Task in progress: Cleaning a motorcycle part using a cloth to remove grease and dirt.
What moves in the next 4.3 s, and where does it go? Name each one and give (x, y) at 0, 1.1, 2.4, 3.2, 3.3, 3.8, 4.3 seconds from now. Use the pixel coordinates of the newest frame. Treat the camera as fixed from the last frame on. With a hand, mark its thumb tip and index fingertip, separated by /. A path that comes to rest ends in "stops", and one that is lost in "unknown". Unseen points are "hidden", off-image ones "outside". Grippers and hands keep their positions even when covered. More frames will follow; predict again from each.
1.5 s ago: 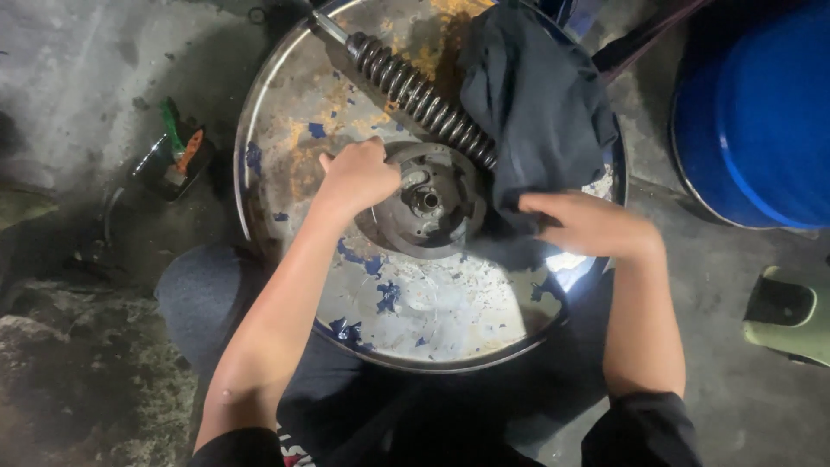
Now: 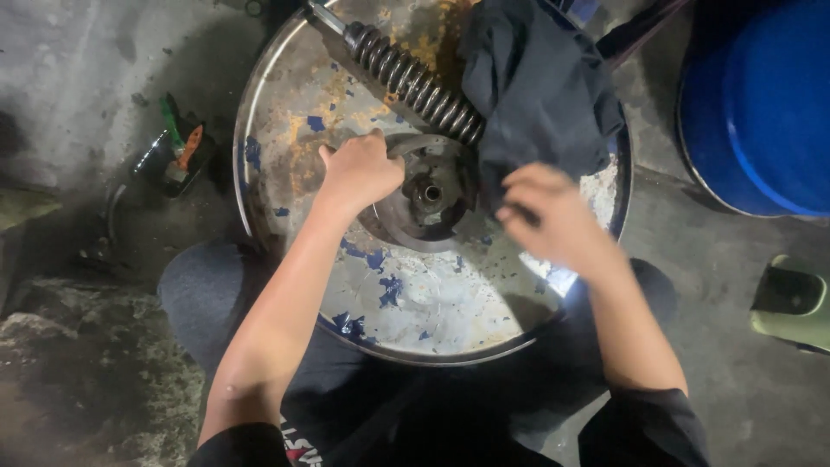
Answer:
dark grey cloth: (541, 101) (523, 116) (528, 111) (522, 114) stops
right hand: (502, 216)/(507, 209) (459, 253)/(446, 236) (474, 235)/(458, 221) (463, 249)/(454, 231) (466, 251)/(453, 229) (473, 254)/(450, 228) (472, 248)/(448, 225)

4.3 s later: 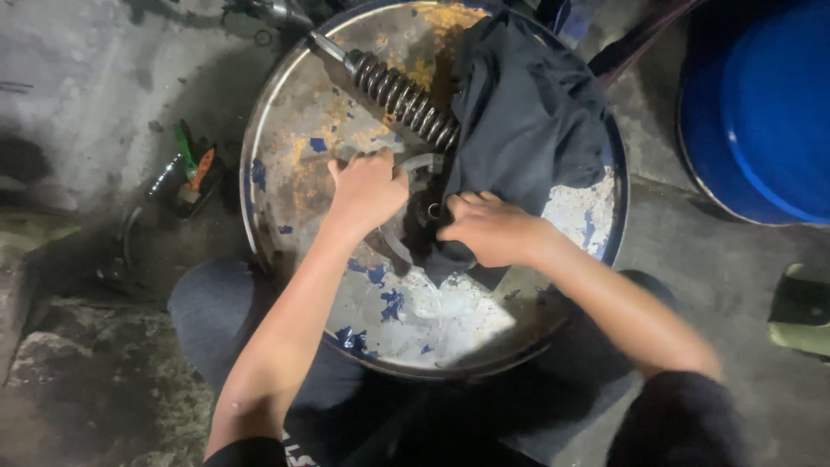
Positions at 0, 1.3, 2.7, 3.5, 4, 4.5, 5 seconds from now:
right hand: (477, 262)/(453, 240) (489, 264)/(436, 251) (454, 262)/(446, 253) (456, 271)/(460, 246) (466, 278)/(455, 254) (461, 275)/(452, 252) (462, 265)/(451, 255)

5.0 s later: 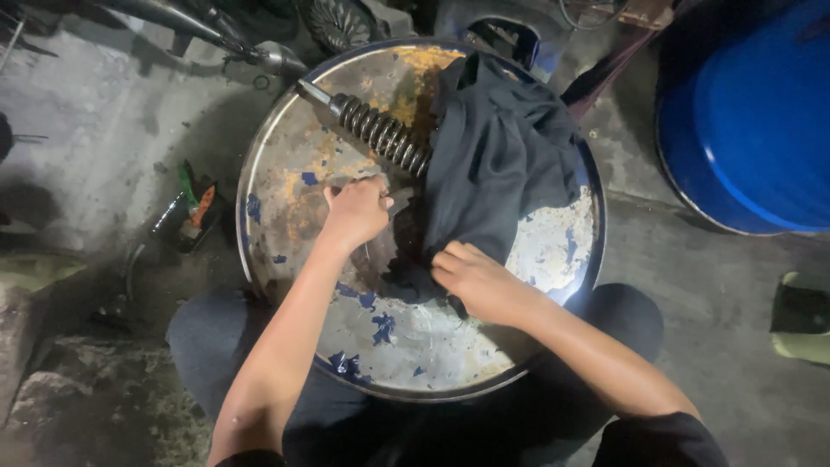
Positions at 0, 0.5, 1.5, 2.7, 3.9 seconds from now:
right hand: (449, 286)/(438, 277) (447, 289)/(439, 277) (462, 286)/(461, 282) (453, 275)/(453, 258) (446, 283)/(442, 259)

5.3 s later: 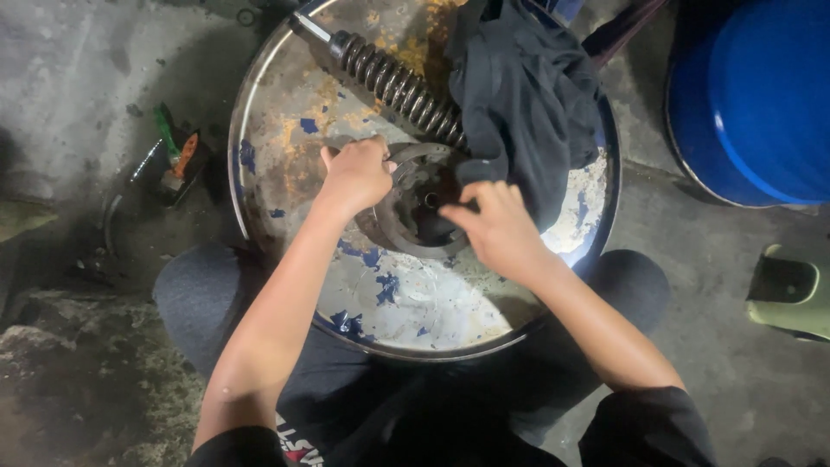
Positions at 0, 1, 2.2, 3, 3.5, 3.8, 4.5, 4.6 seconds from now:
round metal clutch assembly: (425, 200) (421, 201) (419, 208) (418, 211) (417, 209) (417, 209) (416, 214) (423, 215)
left hand: (389, 166)/(384, 162) (390, 167)/(386, 164) (355, 174)/(345, 178) (342, 175)/(343, 161) (339, 176)/(339, 145) (340, 175)/(341, 147) (351, 155)/(363, 159) (357, 153)/(367, 156)
right hand: (464, 223)/(447, 212) (458, 251)/(440, 245) (415, 186)/(395, 164) (393, 194)/(394, 175) (386, 181)/(392, 175) (383, 177)/(392, 175) (395, 189)/(392, 176) (400, 196)/(395, 177)

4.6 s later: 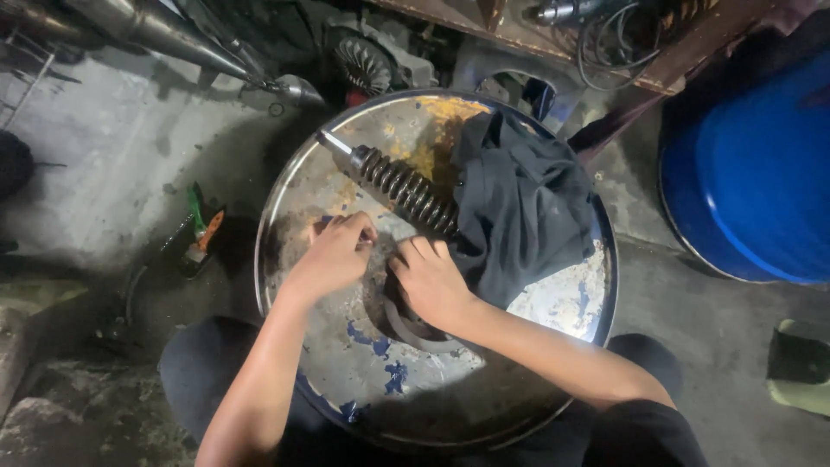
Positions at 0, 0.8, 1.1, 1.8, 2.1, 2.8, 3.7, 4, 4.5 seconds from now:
dark grey cloth: (521, 204) (517, 210) (517, 220) (512, 217) (521, 220) (503, 206) (513, 202) stops
left hand: (363, 245)/(372, 247) (379, 244)/(387, 241) (375, 242)/(382, 234) (378, 250)/(387, 241) (385, 258)/(385, 252) (383, 265)/(381, 251) (353, 276)/(356, 252) (351, 278)/(356, 251) (364, 267)/(374, 258)
right hand: (401, 282)/(397, 264) (399, 282)/(398, 265) (412, 272)/(413, 266) (473, 341)/(447, 353) (450, 310)/(441, 296) (512, 228)/(525, 202) (409, 277)/(397, 259) (405, 276)/(409, 265) (407, 267)/(415, 266)

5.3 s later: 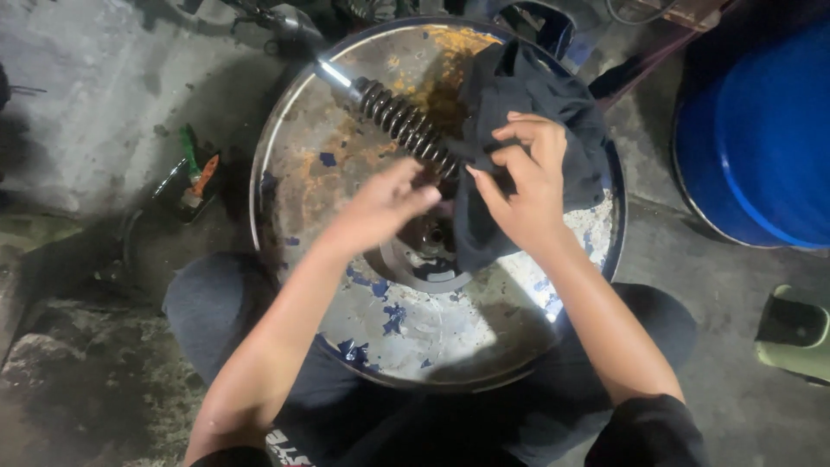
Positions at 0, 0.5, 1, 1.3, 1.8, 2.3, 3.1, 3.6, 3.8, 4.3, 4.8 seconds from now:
dark grey cloth: (525, 143) (516, 135) (510, 130) (511, 129) (512, 129) (511, 129) (537, 123) (521, 131) (524, 129) (524, 135) (599, 130)
left hand: (439, 196)/(433, 173) (444, 196)/(439, 203) (429, 163)/(419, 170) (389, 147)/(395, 161) (362, 132)/(410, 141) (389, 168)/(413, 130) (378, 180)/(368, 157) (384, 181)/(374, 162) (384, 182)/(372, 163) stops
right hand: (468, 164)/(494, 168) (484, 153)/(511, 129) (462, 202)/(459, 187) (498, 181)/(501, 170) (496, 179)/(493, 157) (444, 200)/(445, 194) (636, 153)/(647, 135) (525, 161)/(580, 119) (543, 158)/(561, 137) (569, 144)/(573, 135) (759, 102)/(767, 90)

